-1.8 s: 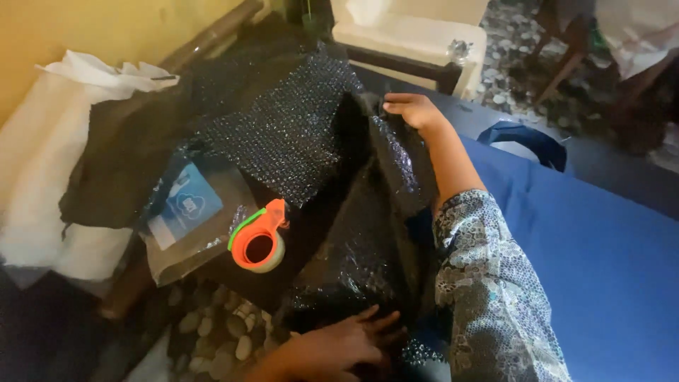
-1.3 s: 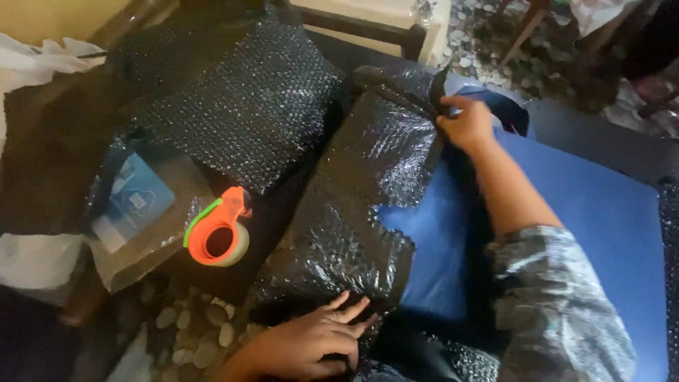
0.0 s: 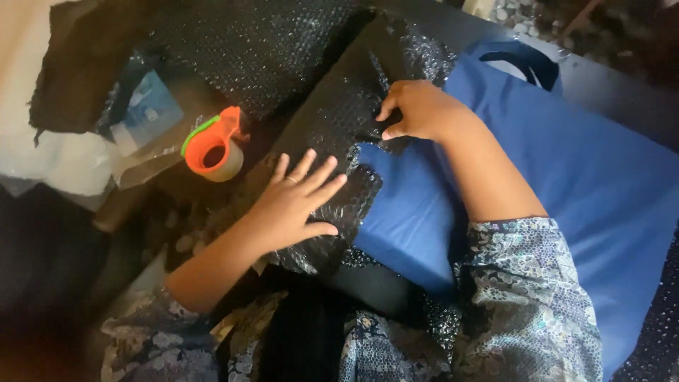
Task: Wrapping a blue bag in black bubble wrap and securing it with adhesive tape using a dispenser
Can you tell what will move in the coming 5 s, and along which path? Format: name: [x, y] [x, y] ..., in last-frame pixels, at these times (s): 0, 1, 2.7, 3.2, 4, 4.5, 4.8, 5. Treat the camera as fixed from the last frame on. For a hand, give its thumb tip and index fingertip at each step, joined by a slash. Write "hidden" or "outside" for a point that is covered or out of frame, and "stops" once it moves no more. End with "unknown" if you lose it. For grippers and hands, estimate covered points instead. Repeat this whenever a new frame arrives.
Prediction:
large black bubble wrap sheet: [339, 138] [362, 128] outside [525, 218] [481, 222] [472, 213] [468, 222] [470, 218]
left hand: [333, 233]/[346, 179] [377, 167]/[386, 118] [387, 170]/[378, 119] [369, 133]/[384, 114] [390, 177]/[398, 133] [385, 152]/[398, 132] stops
right hand: [385, 136]/[382, 118] [599, 185]/[618, 153] outside [399, 260]/[392, 227] [317, 308]/[301, 292] [370, 352]/[387, 295] [340, 293]/[333, 248] [329, 289]/[323, 231]

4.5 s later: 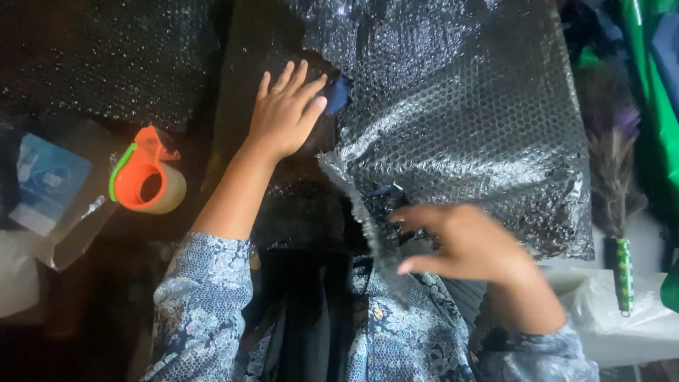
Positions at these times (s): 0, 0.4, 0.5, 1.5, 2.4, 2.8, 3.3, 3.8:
large black bubble wrap sheet: [424, 111] [424, 127] [423, 124] [402, 115] [402, 107] [409, 113] [396, 121] [377, 107]
left hand: [324, 98]/[325, 78] [324, 102]/[325, 79] [324, 104]/[326, 80] [323, 117]/[334, 85] [314, 111]/[320, 85] [291, 67]/[293, 28] [340, 124]/[319, 75] [341, 124]/[323, 73]
right hand: [400, 268]/[389, 219] [345, 250]/[319, 213] [333, 252]/[302, 201] [378, 82]/[364, 71] [319, 130]/[321, 76] [316, 142]/[316, 87] [349, 62]/[350, 32] outside/[515, 5]

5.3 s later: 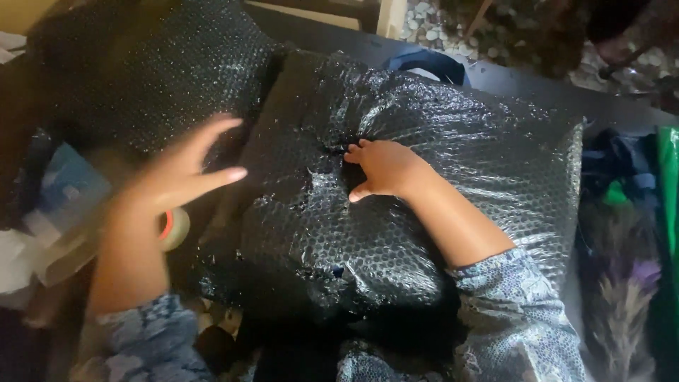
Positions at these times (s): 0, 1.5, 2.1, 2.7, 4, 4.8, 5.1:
large black bubble wrap sheet: [398, 191] [418, 205] stops
orange tape dispenser with tape roll: [173, 227] [372, 192] [374, 183] [376, 181] [387, 185] [395, 203] [391, 205]
strip of clear tape: hidden hidden hidden hidden hidden [450, 147] [426, 159]
left hand: [232, 175]/[233, 122] [381, 242]/[357, 144] [383, 235]/[354, 181] [388, 223]/[383, 202] [391, 241]/[390, 200] [395, 257]/[380, 232] [393, 259]/[380, 228]
right hand: [352, 201]/[345, 155] [386, 147]/[381, 113] [390, 142]/[385, 137] [410, 137]/[409, 136] [427, 174]/[425, 168] [461, 116]/[474, 119] [413, 129]/[428, 132]

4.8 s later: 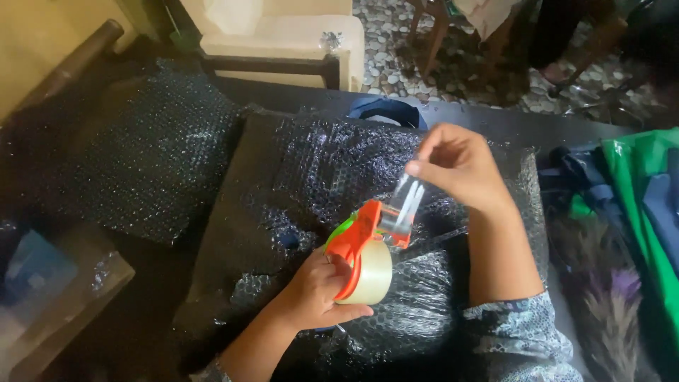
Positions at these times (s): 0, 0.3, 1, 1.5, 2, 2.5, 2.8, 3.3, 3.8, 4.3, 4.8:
large black bubble wrap sheet: [393, 244] [393, 244] [393, 244] [393, 244] [393, 244] [393, 244] [393, 244] [393, 244] [393, 244] [336, 247] [356, 261]
orange tape dispenser with tape roll: [363, 255] [362, 257] [356, 255] [357, 251] [359, 255] [361, 257] [358, 271] [260, 257] [88, 282] [86, 281] [81, 307]
strip of clear tape: [406, 194] [390, 205] [381, 203] [382, 204] [396, 194] [388, 205] [391, 181] [360, 145] [331, 147] [340, 165] [338, 195]
left hand: [373, 310]/[355, 285] [373, 312]/[356, 280] [382, 311]/[357, 284] [379, 304]/[355, 279] [378, 311]/[353, 285] [380, 311]/[354, 290] [380, 325]/[356, 296] [229, 257]/[230, 199] [132, 304]/[101, 301] [134, 293]/[106, 270] [279, 249]/[275, 202]
right hand: [410, 165]/[423, 166] [373, 178]/[387, 179] [365, 183]/[377, 182] [365, 190]/[377, 189] [389, 170]/[409, 169] [370, 196]/[392, 185] [381, 186]/[409, 176] [375, 185]/[373, 140] [354, 229]/[341, 152] [354, 230]/[341, 170] [344, 247]/[344, 203]

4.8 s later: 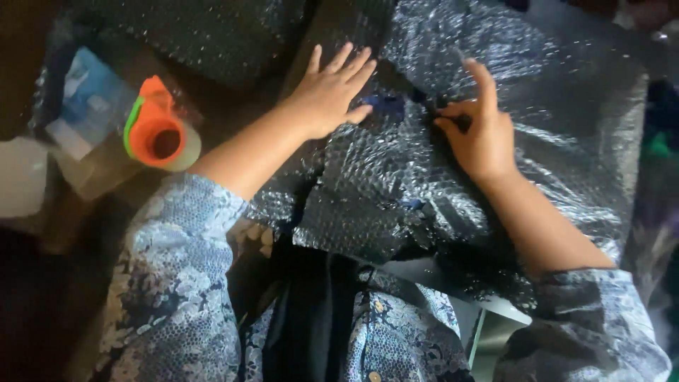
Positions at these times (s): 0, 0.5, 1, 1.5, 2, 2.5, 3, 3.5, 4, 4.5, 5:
blue fabric bag: [384, 106] [384, 106] [384, 106] [384, 106] [384, 106] [384, 106] [384, 106] [384, 106] [384, 106] [384, 106] [389, 191]
large black bubble wrap sheet: [446, 138] [461, 124] [456, 131] [463, 136] [460, 134] [454, 141] [451, 139] [459, 134] [470, 146] [471, 154] [458, 144]
strip of clear tape: [462, 55] [430, 19] [423, 24] [423, 15] [408, 47] [386, 77] [372, 81] hidden hidden hidden hidden
left hand: [371, 109]/[375, 57] [368, 122]/[385, 86] [351, 55]/[371, 35] [363, 137]/[381, 115] [358, 140]/[374, 118] [358, 140]/[371, 120] [356, 141]/[365, 119] [355, 136]/[368, 116] [339, 162]/[343, 122] [329, 199]/[335, 152] [284, 172]/[267, 125]
right hand: [440, 121]/[473, 62] [417, 88]/[443, 23] [402, 103]/[433, 32] [402, 99]/[427, 25] [430, 43]/[436, 36] [396, 82]/[406, 79] [375, 101]/[371, 81] [348, 144]/[362, 86] [396, 92]/[406, 40] [391, 91]/[413, 50] [507, 275]/[507, 251]

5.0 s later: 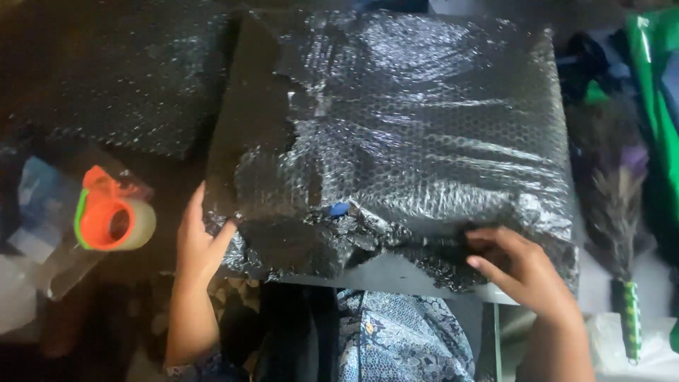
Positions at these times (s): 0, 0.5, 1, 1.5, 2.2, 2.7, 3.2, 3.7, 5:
blue fabric bag: [339, 210] [360, 124] [389, 133] outside [289, 18] [341, 200] [369, 218] [357, 221] [393, 264]
large black bubble wrap sheet: [387, 149] [400, 87] [417, 79] [456, 98] [418, 91] [448, 81] [452, 87] [449, 101] [422, 94]
left hand: [233, 221]/[203, 182] [265, 148]/[233, 114] [273, 171]/[266, 147] [324, 99]/[321, 86] [294, 112]/[269, 110] [484, 288]/[493, 246] [363, 131]/[380, 116] [286, 63]/[272, 47] [265, 146]/[255, 130]
right hand: [471, 262]/[466, 237] [454, 168]/[468, 131] [474, 148]/[501, 120] [387, 255]/[425, 193] [432, 242]/[430, 214] [467, 196]/[486, 157] [496, 198]/[494, 174] [523, 232]/[578, 194] [542, 181]/[552, 160]

